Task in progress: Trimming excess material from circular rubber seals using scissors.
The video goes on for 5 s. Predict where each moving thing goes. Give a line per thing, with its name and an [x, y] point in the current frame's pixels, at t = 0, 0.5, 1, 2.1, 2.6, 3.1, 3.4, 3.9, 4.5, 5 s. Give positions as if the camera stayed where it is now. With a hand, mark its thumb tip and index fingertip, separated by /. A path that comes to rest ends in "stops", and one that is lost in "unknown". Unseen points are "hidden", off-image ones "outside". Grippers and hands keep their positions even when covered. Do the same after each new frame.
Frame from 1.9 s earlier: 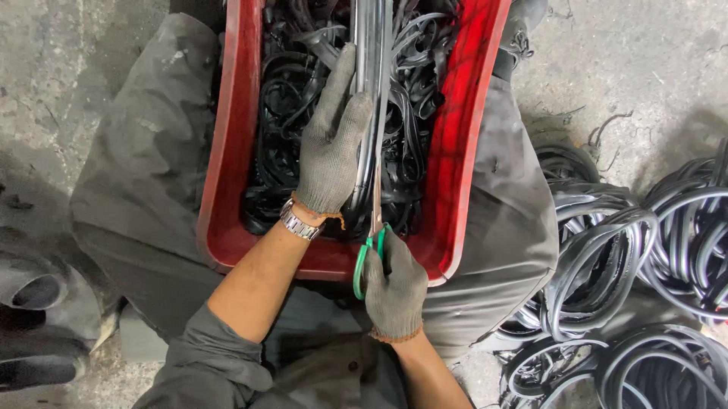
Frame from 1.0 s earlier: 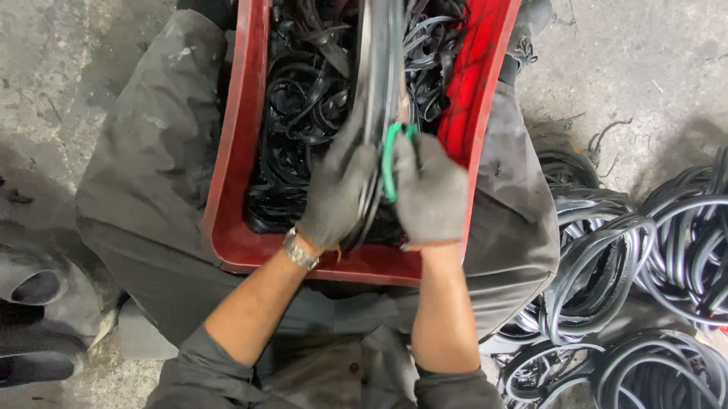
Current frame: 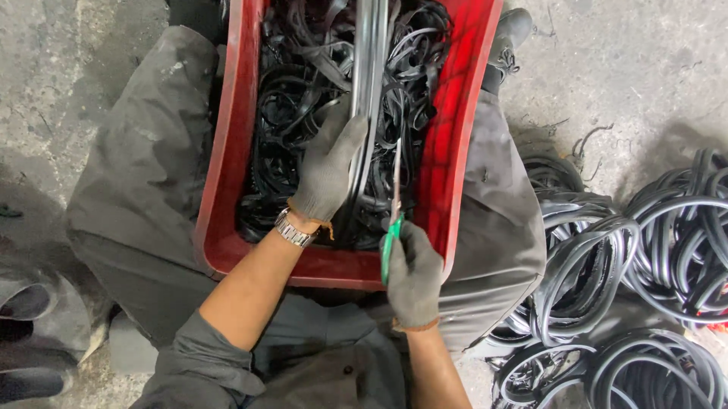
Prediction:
green-handled scissors: [396, 210] [371, 227] [408, 130] [416, 173] [416, 173] [416, 173] [418, 147] [397, 169] [467, 241] [448, 246]
black circular rubber seal: [366, 102] [365, 106] [337, 109] [400, 58] [453, 161] [216, 116] [156, 210] [354, 132] [423, 127] [426, 130]
left hand: [360, 122]/[364, 94] [357, 127]/[363, 100] [316, 141]/[317, 121] [226, 68]/[191, 30] [236, 139]/[265, 119] outside/[110, 46] unknown
right hand: [394, 237]/[393, 225] [368, 251]/[379, 236] [396, 148]/[410, 150] [511, 158]/[504, 137] [623, 229]/[559, 183] [465, 146]/[431, 167] [399, 144]/[420, 148] [388, 185]/[418, 188] [438, 268]/[454, 250] [428, 280]/[453, 261]

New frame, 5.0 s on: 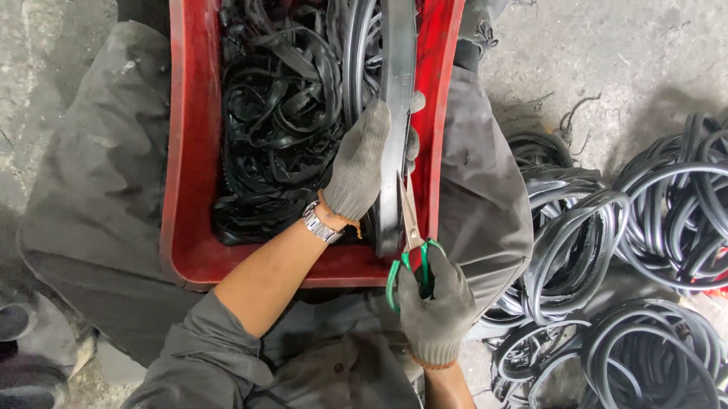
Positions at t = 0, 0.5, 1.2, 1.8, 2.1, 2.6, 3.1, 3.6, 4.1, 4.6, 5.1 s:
green-handled scissors: [413, 236] [404, 232] [404, 229] [395, 213] [393, 203] [399, 163] [413, 160] [399, 226] [381, 235] [376, 219] [370, 183]
black circular rubber seal: [390, 114] [386, 118] [384, 118] [376, 106] [375, 106] [383, 115] [379, 127] [375, 92] [366, 105] [362, 107] [364, 98]
left hand: [383, 107]/[420, 103] [373, 107]/[414, 103] [373, 109]/[415, 105] [364, 104]/[405, 100] [366, 106]/[406, 102] [382, 121]/[413, 115] [348, 60]/[407, 81] [373, 77]/[392, 45] [358, 103]/[375, 81] [353, 102]/[377, 99] [352, 109]/[372, 98]
right hand: [406, 267]/[431, 247] [397, 260]/[416, 245] [401, 260]/[423, 242] [390, 241]/[416, 228] [389, 232]/[417, 217] [404, 198]/[431, 180] [414, 197]/[434, 179] [401, 257]/[413, 236] [380, 267]/[404, 248] [377, 250]/[401, 235] [376, 223]/[402, 206]

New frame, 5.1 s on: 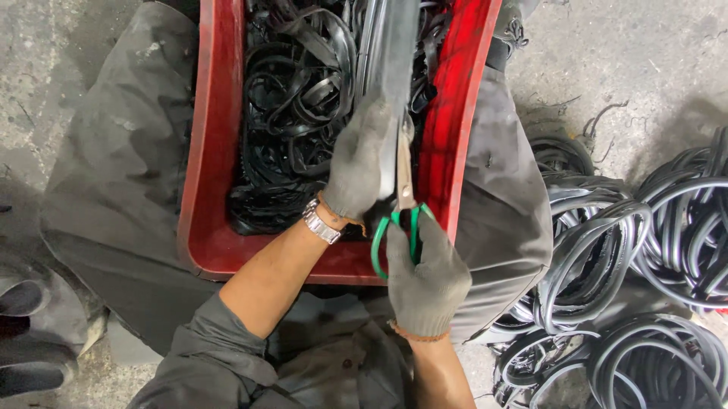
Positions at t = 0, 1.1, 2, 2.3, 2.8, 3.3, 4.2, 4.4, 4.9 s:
green-handled scissors: [405, 194] [412, 166] [382, 217] [381, 213] [381, 187] [388, 162] [409, 152] [404, 180] [381, 225]
black circular rubber seal: [390, 97] [375, 125] [370, 93] [367, 98] [366, 92] [371, 84] [380, 103] [371, 105] [365, 106]
left hand: [378, 108]/[398, 97] [364, 12]/[395, 27] [353, 69]/[387, 73] [351, 68]/[387, 71] [351, 76]/[378, 82] [360, 84]/[389, 93] [355, 65]/[387, 73] [342, 70]/[385, 83] [340, 74]/[376, 87]
right hand: [395, 227]/[423, 211] [414, 202]/[426, 184] [378, 245]/[403, 228] [374, 238]/[400, 224] [375, 214]/[395, 200] [378, 191]/[401, 179] [404, 182]/[400, 177] [406, 206]/[398, 201] [374, 257]/[396, 238]

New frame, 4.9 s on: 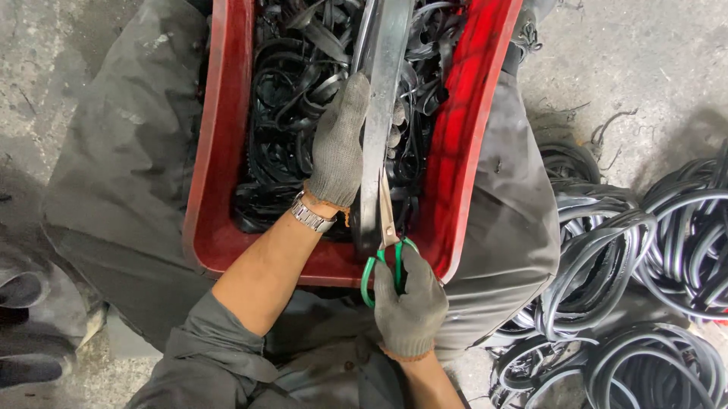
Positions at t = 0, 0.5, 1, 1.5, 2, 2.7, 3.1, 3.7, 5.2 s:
green-handled scissors: [389, 232] [392, 200] [401, 218] [396, 198] [410, 157] [426, 196] [408, 227] [403, 218] [428, 210]
black circular rubber seal: [379, 114] [383, 104] [386, 115] [387, 107] [390, 116] [414, 100] [398, 107] [395, 103] [421, 113]
left hand: [356, 81]/[391, 93] [361, 92]/[395, 92] [363, 99]/[392, 100] [364, 102]/[393, 93] [371, 106]/[399, 100] [410, 21]/[444, 20] [385, 86]/[407, 63] [379, 90]/[402, 68] [428, 30]/[447, 2]
right hand: [381, 263]/[404, 245] [382, 228]/[403, 218] [393, 250]/[416, 225] [387, 226]/[411, 212] [399, 184]/[420, 176] [417, 227]/[433, 211] [407, 261]/[420, 238] [390, 244]/[415, 231] [425, 239]/[439, 224]

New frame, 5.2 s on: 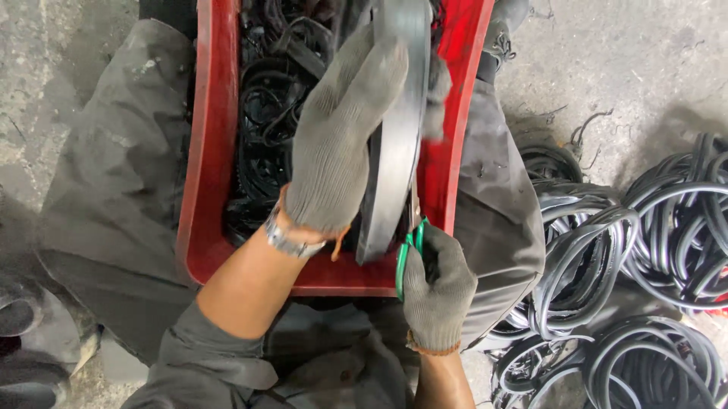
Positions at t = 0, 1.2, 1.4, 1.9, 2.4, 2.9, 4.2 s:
green-handled scissors: [415, 216] [404, 233] [405, 241] [393, 247] [391, 239] [395, 224] [401, 178]
black circular rubber seal: [396, 125] [368, 125] [368, 125] [370, 126] [367, 127] [372, 126] [367, 140]
left hand: [394, 47]/[415, 18] [353, 90]/[380, 76] [351, 95]/[382, 78] [357, 93]/[387, 71] [351, 93]/[382, 83] [362, 104]/[387, 84] [348, 33]/[385, 31]
right hand: [413, 245]/[426, 229] [398, 268]/[410, 244] [401, 275]/[418, 252] [386, 278]/[408, 260] [381, 264]/[407, 251] [383, 249]/[406, 240] [408, 217]/[421, 194]

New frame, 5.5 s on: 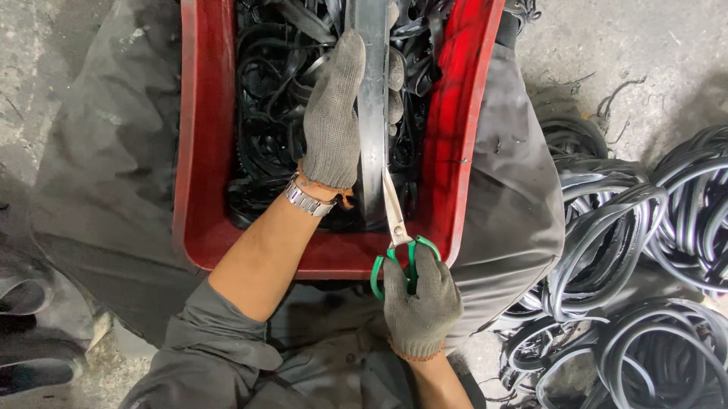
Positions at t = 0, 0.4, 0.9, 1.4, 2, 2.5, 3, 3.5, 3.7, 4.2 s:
green-handled scissors: [398, 232] [396, 224] [394, 214] [408, 189] [401, 195] [417, 154] [428, 199] [403, 207] [402, 200] [409, 166]
black circular rubber seal: [371, 102] [368, 104] [365, 104] [376, 104] [379, 97] [388, 97] [385, 106] [379, 107] [376, 102] [378, 100]
left hand: [350, 34]/[394, 24] [343, 37]/[389, 53] [342, 37]/[387, 59] [361, 74]/[398, 63] [362, 73]/[399, 79] [378, 79]/[405, 72] [371, 79]/[420, 68] [356, 75]/[400, 72] [350, 77]/[399, 75] [359, 84]/[392, 69]
right hand: [389, 257]/[413, 248] [386, 248]/[412, 236] [382, 238]/[411, 229] [405, 215]/[431, 199] [390, 227]/[421, 207] [408, 188]/[436, 172] [429, 235]/[448, 211] [393, 240]/[420, 219] [389, 231]/[423, 209] [401, 196]/[433, 181]

